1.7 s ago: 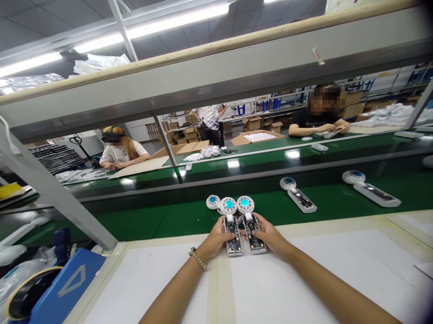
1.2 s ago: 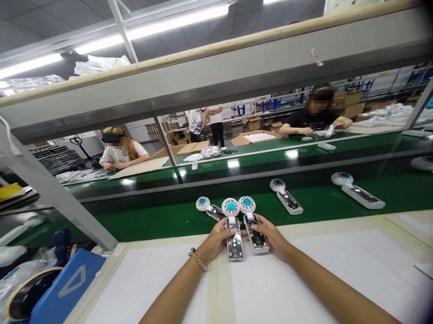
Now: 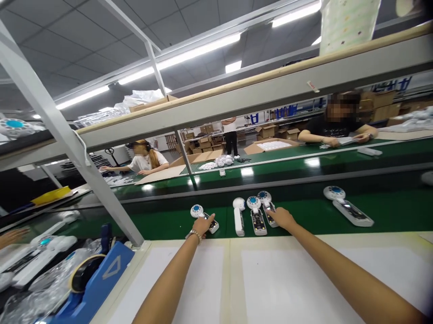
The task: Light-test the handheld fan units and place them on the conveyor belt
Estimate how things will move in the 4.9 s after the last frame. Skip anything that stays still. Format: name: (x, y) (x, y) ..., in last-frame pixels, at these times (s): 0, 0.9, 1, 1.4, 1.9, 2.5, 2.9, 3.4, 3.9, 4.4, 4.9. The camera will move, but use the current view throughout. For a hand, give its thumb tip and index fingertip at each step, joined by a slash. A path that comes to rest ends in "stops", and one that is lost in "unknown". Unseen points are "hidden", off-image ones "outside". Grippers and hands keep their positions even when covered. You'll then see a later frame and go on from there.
white handheld fan with blue hub: (204, 219) (236, 234) (237, 235) (235, 234) (238, 238) (240, 238) stops
white handheld fan with blue hub: (269, 209) (264, 230) (263, 230) (263, 236) stops
left hand: (215, 216)/(209, 224) (241, 233)/(238, 225) (242, 237)/(239, 226) (241, 239)/(236, 226) (243, 243)/(240, 231) (246, 244)/(242, 232) (245, 242)/(241, 230) (245, 244)/(241, 230) (247, 248)/(242, 231) stops
right hand: (266, 210)/(271, 215) (262, 229)/(264, 220) (262, 230)/(265, 219) (264, 237)/(264, 226) (262, 238)/(261, 226) (262, 238)/(261, 226) (261, 239)/(263, 226) (261, 240)/(262, 225) (261, 244)/(260, 226) stops

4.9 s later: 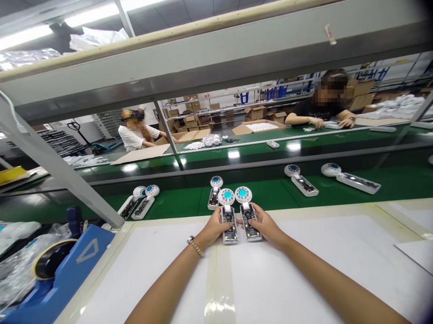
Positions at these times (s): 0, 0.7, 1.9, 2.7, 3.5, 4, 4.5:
white handheld fan with blue hub: (228, 216) (231, 193) (171, 193) stops
white handheld fan with blue hub: (248, 214) (248, 191) (183, 194) stops
white handheld fan with blue hub: (214, 193) (214, 193) (227, 213) stops
white handheld fan with blue hub: (301, 180) (301, 180) (252, 216) (247, 211) stops
left hand: (235, 224)/(231, 209) (230, 183)/(227, 185) (231, 213)/(228, 207) (232, 218)/(228, 208) stops
right hand: (247, 219)/(246, 204) (255, 185)/(259, 180) (248, 204)/(247, 204) (248, 213)/(248, 205) stops

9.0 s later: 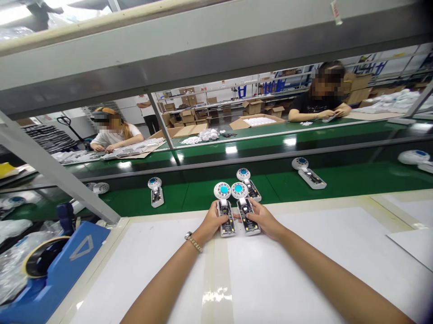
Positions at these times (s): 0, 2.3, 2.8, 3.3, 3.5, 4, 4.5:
white handheld fan with blue hub: (225, 210) (218, 232) (218, 232) (223, 225) (209, 193) (154, 187) (154, 187)
white handheld fan with blue hub: (246, 209) (229, 182) (248, 198) (274, 202) (274, 201) (261, 168) (261, 168)
white handheld fan with blue hub: (156, 192) (139, 189) (146, 215) (142, 222) stops
white handheld fan with blue hub: (249, 184) (249, 184) (249, 184) (249, 184) (249, 184) (163, 193) (183, 198)
white handheld fan with blue hub: (309, 173) (309, 173) (309, 173) (309, 173) (309, 173) (309, 173) (207, 190)
left hand: (230, 217)/(225, 203) (142, 196)/(135, 197) (150, 229)/(142, 220) (224, 260)/(220, 230) (211, 213)/(206, 200) (166, 193)/(162, 195) unknown
right hand: (244, 214)/(243, 199) (241, 209)/(241, 196) (242, 209)/(242, 196) (255, 192)/(247, 202) (262, 184)/(255, 191) (244, 178)/(244, 172) (210, 192)/(214, 184)

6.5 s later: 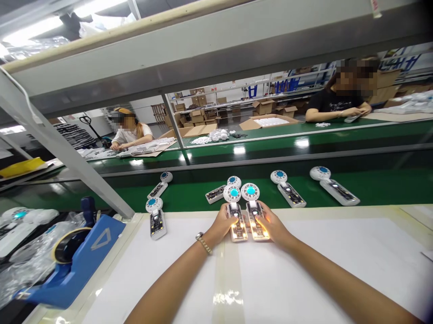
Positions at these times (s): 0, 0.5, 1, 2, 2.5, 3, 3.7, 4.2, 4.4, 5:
white handheld fan with blue hub: (235, 213) (238, 213) (237, 213) (237, 214) (237, 215) (237, 215) (229, 221) (208, 191) stops
white handheld fan with blue hub: (256, 212) (258, 212) (257, 212) (256, 211) (256, 212) (255, 212) (273, 218) (261, 178) stops
white handheld fan with blue hub: (288, 189) (288, 189) (288, 189) (288, 189) (288, 189) (288, 189) (288, 189) (191, 189) (191, 189) (228, 210)
white handheld fan with blue hub: (334, 186) (334, 186) (334, 186) (334, 186) (334, 186) (334, 186) (334, 186) (227, 188) (221, 188) (248, 211)
left hand: (240, 217)/(235, 206) (241, 217)/(234, 199) (242, 218)/(235, 199) (244, 223)/(238, 202) (244, 223)/(237, 202) (243, 223)/(237, 201) (227, 193)/(236, 204) (201, 192)/(192, 188) (201, 192)/(193, 192) (233, 214)/(229, 206)
right hand: (255, 214)/(254, 202) (254, 213)/(254, 200) (255, 213)/(254, 201) (254, 217)/(253, 201) (254, 217)/(254, 201) (254, 217)/(254, 201) (273, 192)/(263, 207) (231, 193)/(234, 187) (218, 200)/(222, 196) (247, 215)/(245, 201)

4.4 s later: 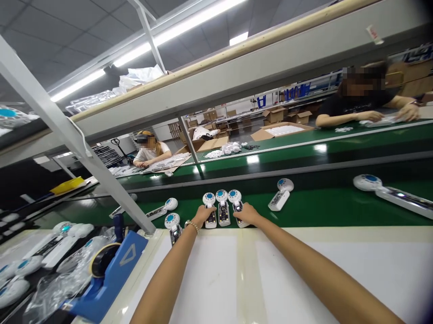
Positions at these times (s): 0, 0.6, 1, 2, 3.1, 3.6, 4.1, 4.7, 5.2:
white handheld fan with blue hub: (210, 210) (247, 235) (248, 236) (252, 237) (254, 238) (253, 238) (253, 238) (253, 238) (251, 251)
white handheld fan with blue hub: (238, 208) (268, 235) (267, 236) (270, 234) (272, 236) (272, 235) (272, 235) (271, 236) (279, 253)
left hand: (217, 208)/(210, 208) (252, 233)/(247, 224) (254, 237)/(247, 224) (254, 238)/(247, 225) (256, 242)/(248, 225) (256, 241)/(248, 226) (256, 241)/(248, 226) (254, 237)/(247, 226) (237, 218)/(253, 235)
right hand: (235, 217)/(239, 212) (267, 235)/(264, 218) (266, 235)/(262, 222) (267, 236)/(263, 220) (266, 239)/(263, 221) (266, 239)/(262, 221) (265, 238)/(262, 221) (265, 235)/(263, 221) (267, 226)/(265, 233)

